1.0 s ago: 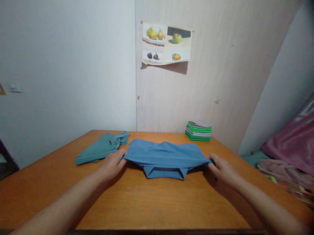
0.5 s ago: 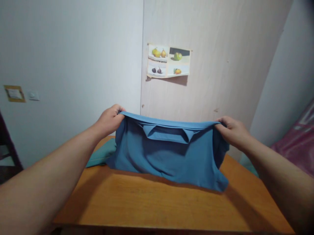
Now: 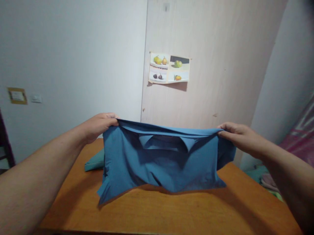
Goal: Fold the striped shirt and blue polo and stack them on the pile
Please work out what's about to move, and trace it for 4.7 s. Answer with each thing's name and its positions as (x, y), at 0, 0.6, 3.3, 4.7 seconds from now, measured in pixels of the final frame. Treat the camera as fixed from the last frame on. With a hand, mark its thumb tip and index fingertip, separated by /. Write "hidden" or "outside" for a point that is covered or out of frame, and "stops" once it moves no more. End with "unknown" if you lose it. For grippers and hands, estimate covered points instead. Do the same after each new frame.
blue polo shirt: (164, 160) (164, 152) (166, 186) (167, 188)
left hand: (120, 126)/(121, 125) (129, 123)/(129, 123) (130, 154)/(130, 151) (144, 184)/(146, 178)
right hand: (217, 133)/(216, 135) (204, 127)/(203, 129) (200, 157)/(200, 158) (195, 182)/(193, 177)

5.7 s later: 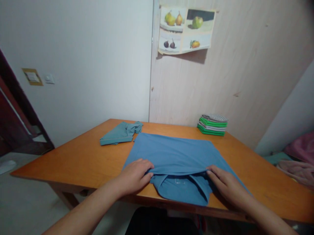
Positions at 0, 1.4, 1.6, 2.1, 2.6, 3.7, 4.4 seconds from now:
left hand: (152, 176)/(154, 172) (130, 172)/(133, 174) (131, 177)/(135, 178) (133, 183)/(134, 186) (144, 166)/(140, 173) (154, 154)/(149, 146) (153, 145)/(148, 139)
right hand: (208, 174)/(206, 178) (231, 188)/(221, 179) (233, 195)/(221, 183) (250, 197)/(235, 187) (267, 189)/(258, 183) (205, 172)/(207, 162) (200, 150)/(204, 145)

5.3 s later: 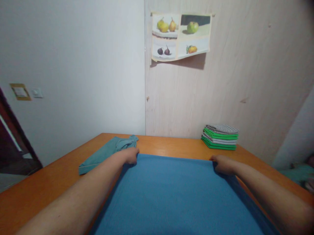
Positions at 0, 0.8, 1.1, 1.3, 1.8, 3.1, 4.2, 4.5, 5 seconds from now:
blue polo shirt: (178, 195) (181, 142) (182, 156) (181, 189) stops
left hand: (133, 162)/(138, 158) (131, 120)/(134, 118) (117, 159)/(122, 154) (111, 201)/(116, 201) (102, 225)/(108, 218) (121, 213)/(127, 199) (186, 177)/(180, 161) (187, 179)/(179, 164) (196, 173)/(189, 167)
right hand: (221, 169)/(211, 165) (233, 124)/(233, 124) (260, 169)/(255, 163) (268, 222)/(260, 208) outside/(276, 234) (247, 221)/(243, 201) (236, 218)/(236, 198) stops

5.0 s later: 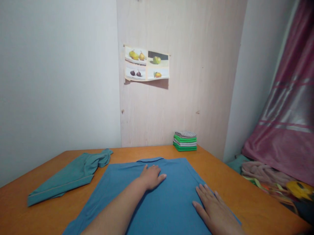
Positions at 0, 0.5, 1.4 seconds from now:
left hand: (166, 175)/(162, 172) (172, 171)/(168, 164) (173, 171)/(169, 163)

